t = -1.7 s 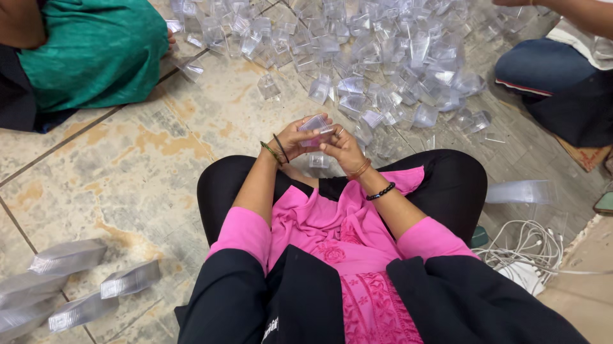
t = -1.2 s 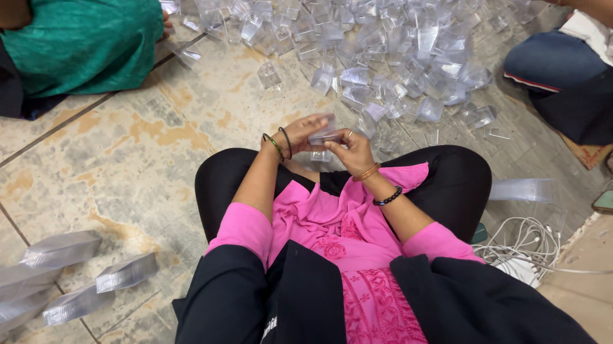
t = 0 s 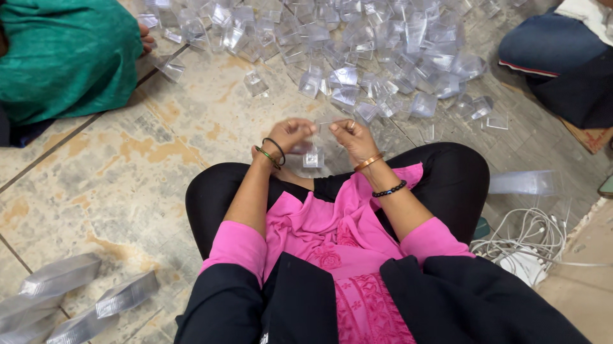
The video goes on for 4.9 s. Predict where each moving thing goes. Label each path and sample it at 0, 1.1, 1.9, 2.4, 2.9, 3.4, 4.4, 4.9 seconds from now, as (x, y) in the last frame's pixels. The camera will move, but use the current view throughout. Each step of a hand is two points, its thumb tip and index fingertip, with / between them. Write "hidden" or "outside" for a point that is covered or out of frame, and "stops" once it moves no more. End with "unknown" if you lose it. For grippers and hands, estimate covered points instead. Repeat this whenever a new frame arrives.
short stack of clear plastic cups: (301, 143) (267, 135) (292, 133) (304, 147) (302, 140) (300, 138) (317, 141) hidden
single clear plastic cup: (324, 130) (514, 175) hidden hidden hidden hidden hidden hidden
single clear plastic cup: hidden hidden (351, 131) (329, 135) (311, 137) (330, 120) hidden hidden
left hand: (311, 128)/(314, 125) (272, 110)/(277, 115) (284, 102)/(301, 114) (311, 124)/(316, 123) (312, 134)/(310, 122) (308, 128)/(305, 119) (295, 109)/(300, 106) (300, 117)/(293, 119)
right hand: (331, 127)/(330, 128) (506, 166)/(533, 156) (350, 153)/(352, 135) (333, 131)/(333, 128) (317, 134)/(311, 134) (347, 116)/(342, 116) (312, 151)/(311, 124) (335, 113)/(352, 93)

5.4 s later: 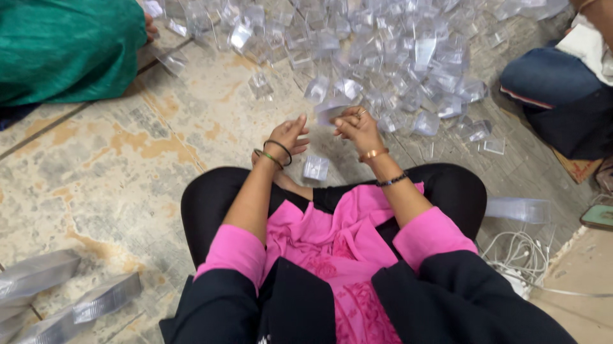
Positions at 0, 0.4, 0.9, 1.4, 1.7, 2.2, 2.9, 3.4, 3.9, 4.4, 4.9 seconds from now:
few nested clear plastic cups: (331, 112) (314, 133) (324, 124) hidden hidden hidden hidden hidden hidden hidden hidden
few nested clear plastic cups: hidden hidden (298, 123) (272, 120) (288, 124) (299, 137) (306, 137) (306, 136) (318, 154) hidden hidden
small stack of clear plastic cups: hidden hidden hidden hidden hidden (370, 125) (370, 125) (370, 125) (370, 125) (368, 124) (295, 133)
left hand: (306, 117)/(308, 124) (320, 140)/(320, 119) (314, 128)/(304, 105) (290, 111)/(278, 104) (308, 122)/(298, 110) (311, 133)/(310, 119) (300, 113)/(315, 120) (304, 124)/(313, 116) (306, 128)/(302, 126) (307, 146)/(308, 151) (300, 126)/(299, 115)
right hand: (334, 119)/(342, 108) (329, 143)/(326, 132) (336, 138)/(335, 129) (332, 149)/(334, 138) (345, 129)/(346, 122) (325, 139)/(323, 129) (305, 146)/(304, 132) (311, 150)/(313, 132) (326, 173)/(317, 163) (365, 117)/(375, 116) (298, 136)/(293, 125)

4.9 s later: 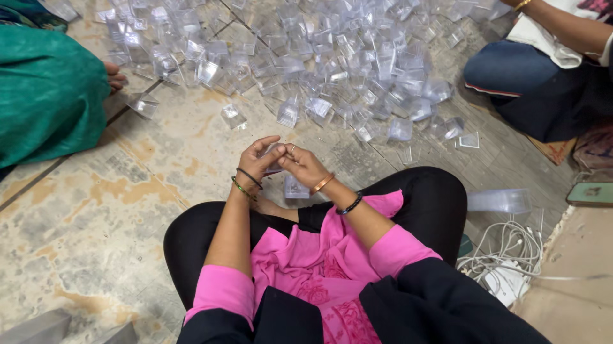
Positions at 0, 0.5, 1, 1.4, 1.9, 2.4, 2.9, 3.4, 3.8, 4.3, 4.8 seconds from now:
tall stack of clear plastic cups: (297, 187) (297, 187) (297, 187) (297, 187) (297, 187) (297, 187) (296, 180) (309, 158) (302, 173) (310, 201) (315, 223)
small stack of clear plastic cups: (274, 157) (269, 150) (278, 146) (281, 144) (285, 148) (287, 151) hidden hidden hidden hidden hidden
left hand: (279, 148)/(277, 137) (248, 129)/(271, 133) (295, 154)/(280, 122) (279, 142)/(272, 116) (279, 138)/(285, 127) (272, 134)/(289, 125) (284, 144)/(291, 164) (269, 146)/(291, 155) (269, 181)/(266, 160) (279, 206)/(269, 175) (271, 209)/(283, 186)
right hand: (278, 158)/(272, 148) (311, 112)/(317, 115) (308, 132)/(297, 128) (296, 145)/(297, 136) (288, 163)/(288, 149) (294, 153)/(293, 146) (299, 194)/(291, 187) (327, 149)/(324, 148) (316, 180)/(312, 161) (327, 199)/(323, 168) (323, 204)/(321, 188)

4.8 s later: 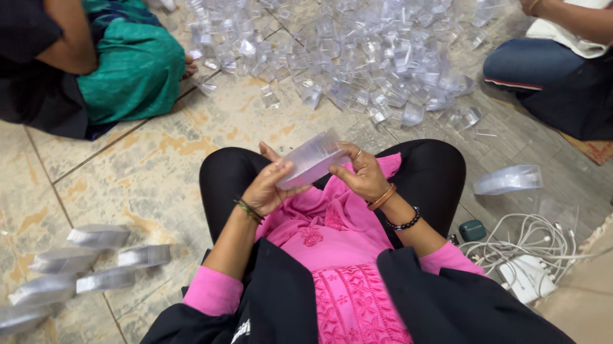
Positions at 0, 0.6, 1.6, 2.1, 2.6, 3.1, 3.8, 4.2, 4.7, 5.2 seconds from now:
tall stack of clear plastic cups: (311, 160) (314, 157) (299, 174) (287, 179) hidden hidden (143, 237) stops
stack of clear square cups: hidden hidden hidden hidden hidden (379, 113) (306, 147) (319, 147) (323, 148) (321, 139)
left hand: (285, 163)/(300, 151) (295, 169)/(297, 150) (294, 176)/(291, 166) (285, 160)/(284, 145) (178, 217)/(165, 213) (233, 153)/(226, 142) (295, 129)/(307, 136) (311, 133)/(322, 135) (315, 133)/(320, 137) (324, 152)/(320, 126)
right hand: (332, 170)/(332, 155) (335, 159)/(336, 146) (303, 185)/(307, 167) (294, 180)/(298, 154) (371, 162)/(377, 150) (368, 132)/(367, 127) (363, 101)/(362, 96) (323, 141)/(324, 134) (329, 150)/(327, 143) (333, 148)/(331, 141)

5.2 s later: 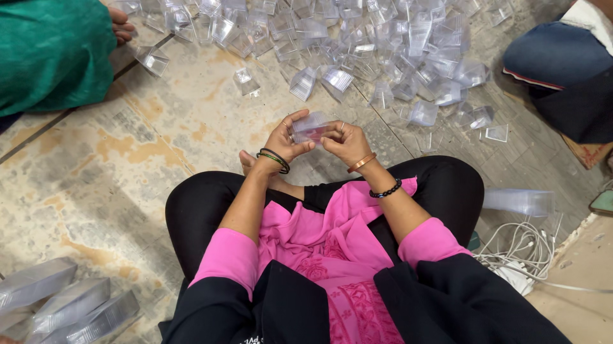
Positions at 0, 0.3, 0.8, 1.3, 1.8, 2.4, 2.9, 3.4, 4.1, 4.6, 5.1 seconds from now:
stack of clear square cups: (309, 128) (310, 129) (307, 127) (305, 130) (289, 132) (316, 139) (278, 124) (298, 148) (296, 153) (269, 131) (262, 133)
single clear plastic cup: hidden hidden hidden hidden hidden hidden hidden (335, 129) (329, 136) (564, 203) hidden
left hand: (314, 146)/(307, 112) (314, 148)/(308, 114) (310, 137)/(305, 114) (310, 144)/(308, 117) (308, 142)/(296, 125) (311, 134)/(313, 124) (276, 105)/(272, 104) (311, 121)/(310, 121) (305, 131)/(311, 136) (271, 101)/(275, 107) (258, 102)/(264, 107)
right hand: (323, 140)/(320, 130) (326, 134)/(324, 128) (328, 132)/(323, 126) (324, 135)/(323, 129) (348, 113)/(349, 107) (330, 135)/(324, 130) (300, 170)/(295, 143) (328, 136)/(333, 114) (321, 140)/(329, 122) (566, 183)/(585, 185) (517, 178)/(534, 178)

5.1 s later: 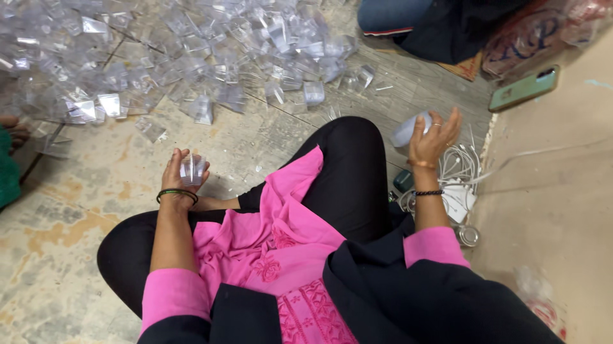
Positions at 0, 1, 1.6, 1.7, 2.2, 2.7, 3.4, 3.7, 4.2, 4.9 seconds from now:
stack of clear square cups: (193, 170) (227, 164) (222, 163) (225, 163) (233, 167) (231, 167) (228, 167) (229, 163) (225, 166) (239, 168)
nested clear square cups: (201, 109) (201, 109) (205, 112) (212, 110) (235, 139) hidden hidden hidden hidden hidden
nested clear square cups: (232, 97) (232, 97) (232, 97) (232, 97) (232, 97) (232, 97) (232, 97) (239, 111) (243, 113) (242, 144)
left hand: (175, 145)/(186, 148) (227, 148)/(228, 145) (208, 139)/(216, 150) (216, 142)/(222, 145) (234, 146)/(238, 150) (231, 151)/(207, 150) (209, 140)/(222, 150) (211, 137)/(225, 149) (211, 139)/(220, 150) (243, 150)/(241, 151)
right hand: (418, 112)/(431, 106) (307, 100)/(306, 95) (201, 98)/(196, 93) (210, 97)/(210, 93) (247, 129)/(243, 125) (256, 117)/(254, 111) (219, 90)/(222, 86) (240, 110)/(237, 104) (248, 106)/(251, 101) (258, 142)/(255, 138)

